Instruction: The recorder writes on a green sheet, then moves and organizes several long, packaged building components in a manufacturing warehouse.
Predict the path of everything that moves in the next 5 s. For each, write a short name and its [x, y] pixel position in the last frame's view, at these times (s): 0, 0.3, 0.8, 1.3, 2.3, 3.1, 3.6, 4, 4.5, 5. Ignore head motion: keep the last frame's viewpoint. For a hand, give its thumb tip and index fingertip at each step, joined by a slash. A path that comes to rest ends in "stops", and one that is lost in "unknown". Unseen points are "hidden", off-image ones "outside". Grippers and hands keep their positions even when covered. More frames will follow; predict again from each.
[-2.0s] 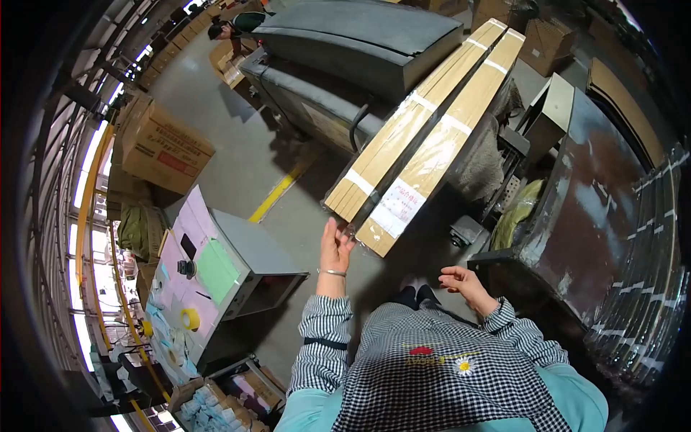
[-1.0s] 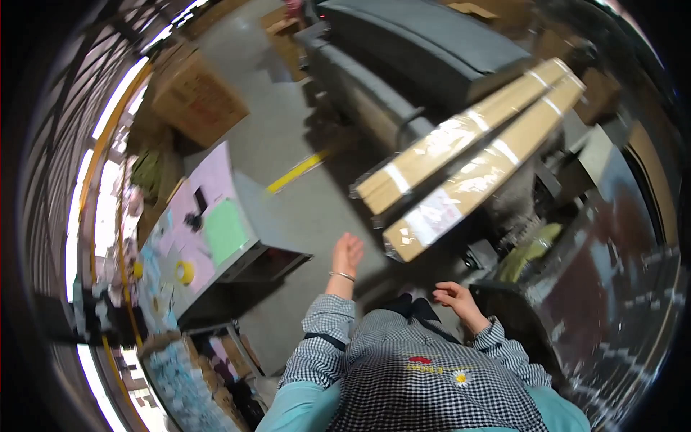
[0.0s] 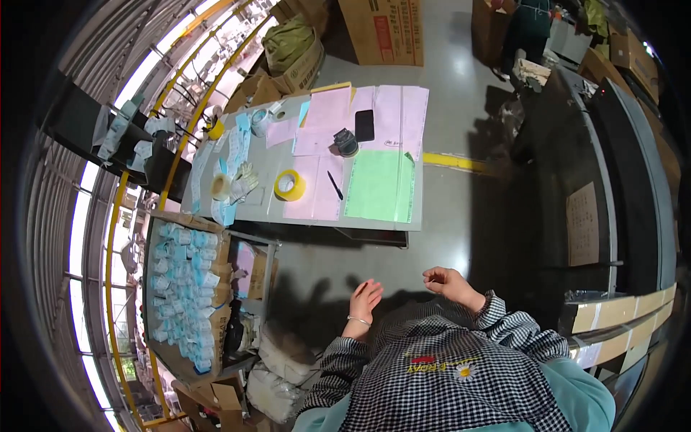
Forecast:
black pen: [335, 185] [335, 185] [335, 185] [329, 183] [397, 210] [400, 208] [391, 198] [394, 184] [395, 180] [391, 200]
left hand: [369, 282]/[372, 280] [349, 246]/[349, 246] [340, 199]/[334, 209] [335, 199]/[332, 205] [363, 205]/[365, 194] [369, 208]/[368, 195] stops
right hand: [427, 286]/[424, 277] [432, 277]/[429, 270] [404, 239]/[405, 234] [372, 226]/[373, 216] [399, 228]/[398, 218] [399, 224]/[400, 217] [392, 205]/[396, 199] [395, 191]/[396, 194] [394, 185]/[396, 188] [394, 212]/[395, 203]

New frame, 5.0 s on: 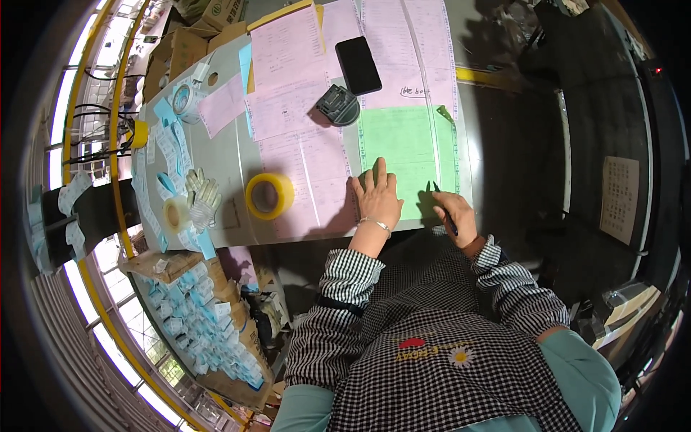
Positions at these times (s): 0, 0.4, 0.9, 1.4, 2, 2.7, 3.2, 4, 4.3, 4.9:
black pen: [445, 210] [444, 212] [442, 212] [445, 207] [364, 223] [364, 226] [361, 219] [336, 211] stops
left hand: [398, 201]/[389, 178] [391, 241]/[379, 218] [339, 230]/[319, 213] [288, 220]/[271, 204] [290, 221]/[277, 203] [287, 216]/[280, 203] [275, 206]/[275, 202] [279, 192]/[278, 189] [278, 199]/[273, 189] [419, 249]/[437, 228]
right hand: [438, 208]/[437, 195] [439, 210]/[437, 198] [437, 208]/[438, 196] [443, 206]/[438, 198] [372, 234]/[362, 225] [372, 236]/[362, 226] [369, 229]/[360, 217] [361, 218]/[354, 194] [394, 240]/[396, 211] [441, 337]/[447, 332]

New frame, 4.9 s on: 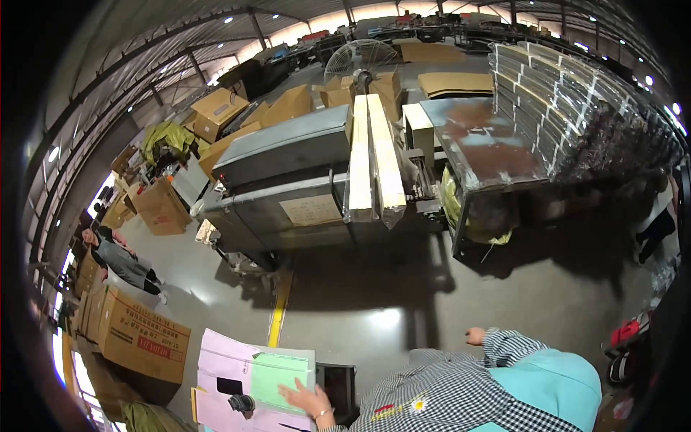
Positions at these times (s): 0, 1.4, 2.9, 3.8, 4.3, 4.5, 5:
left hand: [318, 389]/[295, 380] [473, 271]/[466, 272] [549, 219]/[545, 226] [568, 213]/[563, 213] [597, 190]/[594, 188] [608, 186]/[605, 183] [619, 201]/[615, 199]
right hand: [465, 342]/[464, 334] [557, 284]/[555, 282] [594, 272]/[592, 272] [612, 219]/[611, 217] [643, 138]/[636, 136] [636, 123]/[634, 122] [633, 125]/[634, 121]

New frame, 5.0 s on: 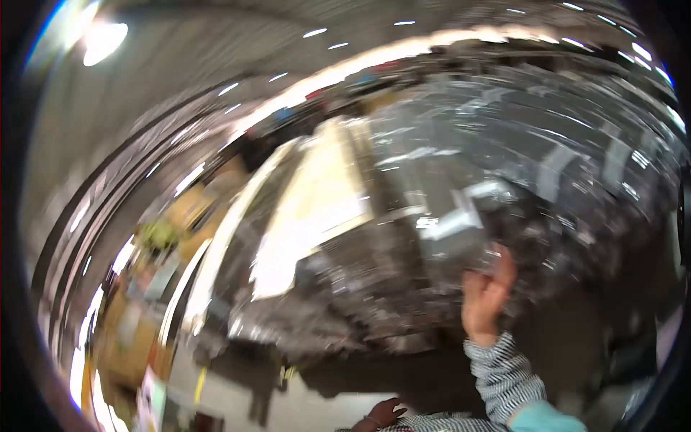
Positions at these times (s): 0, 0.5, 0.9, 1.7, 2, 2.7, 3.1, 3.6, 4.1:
long wrapped slat bundle: [178, 289] [178, 289] [178, 289] [178, 289] [178, 289] [183, 284] [217, 282] [258, 298] [245, 316]
long wrapped slat bundle with white label: [187, 292] [187, 292] [187, 292] [187, 292] [187, 292] [193, 283] [229, 280] [274, 300] [261, 313]
left hand: [411, 409]/[411, 399] [363, 417]/[363, 407] [267, 426]/[266, 422] [188, 367]/[188, 366] [168, 334]/[168, 333] [180, 313]/[184, 303] [224, 326]/[227, 313] [254, 334]/[269, 346] [265, 365]/[272, 369]
right hand: [481, 274]/[503, 251] [376, 385]/[375, 380] [268, 398]/[268, 394] [195, 326]/[197, 325] [188, 310]/[195, 308] [185, 306]/[193, 299] [219, 317]/[227, 305] [262, 344]/[268, 331] [254, 354]/[257, 336]

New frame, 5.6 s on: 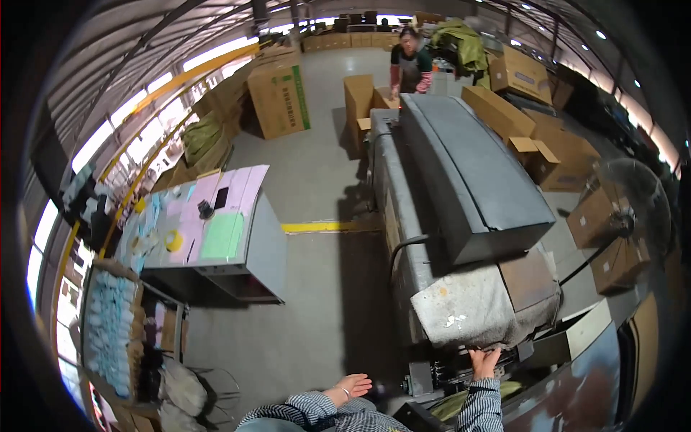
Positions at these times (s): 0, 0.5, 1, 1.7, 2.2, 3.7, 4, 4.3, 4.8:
left hand: [361, 375]/[365, 376] [368, 369]/[372, 369] [390, 413]/[385, 416] outside unknown
right hand: [500, 344]/[488, 336] [623, 320]/[636, 300] unknown

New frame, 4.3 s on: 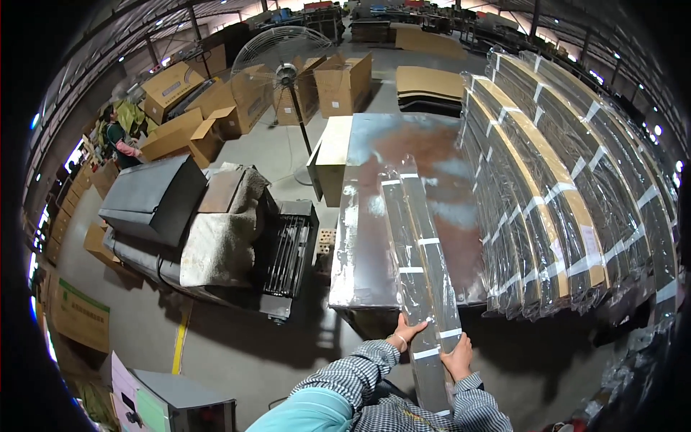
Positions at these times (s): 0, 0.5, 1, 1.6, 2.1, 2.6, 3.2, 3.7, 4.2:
long wrapped gray slat bundle: [411, 281] [306, 301] [254, 300] [280, 260] [293, 255] hidden hidden hidden hidden
long wrapped gray slat bundle: [437, 276] [332, 281] [275, 275] [288, 234] [305, 232] hidden hidden hidden hidden
long wrapped gray slat bundle: [554, 178] [554, 178] [554, 178] [554, 178] [547, 162] [473, 197] [419, 257] [394, 275] [319, 313]
long wrapped gray slat bundle: [527, 194] [527, 194] [527, 194] [527, 194] [527, 194] [530, 197] [443, 249] [419, 264] [332, 289]
left hand: [424, 323]/[407, 316] [369, 337]/[347, 331] [291, 289]/[286, 292] [261, 267]/[271, 271] [453, 271]/[457, 273] [484, 236]/[489, 240] [421, 338]/[426, 344] [412, 321]/[399, 314] [333, 313]/[329, 318]
right hand: [439, 354]/[464, 333] [417, 364]/[422, 333] [334, 297]/[332, 267] [308, 225]/[308, 201] [575, 280]/[600, 254] [557, 281]/[570, 274] [455, 356]/[478, 329] [437, 348]/[453, 326] [386, 322]/[379, 286]

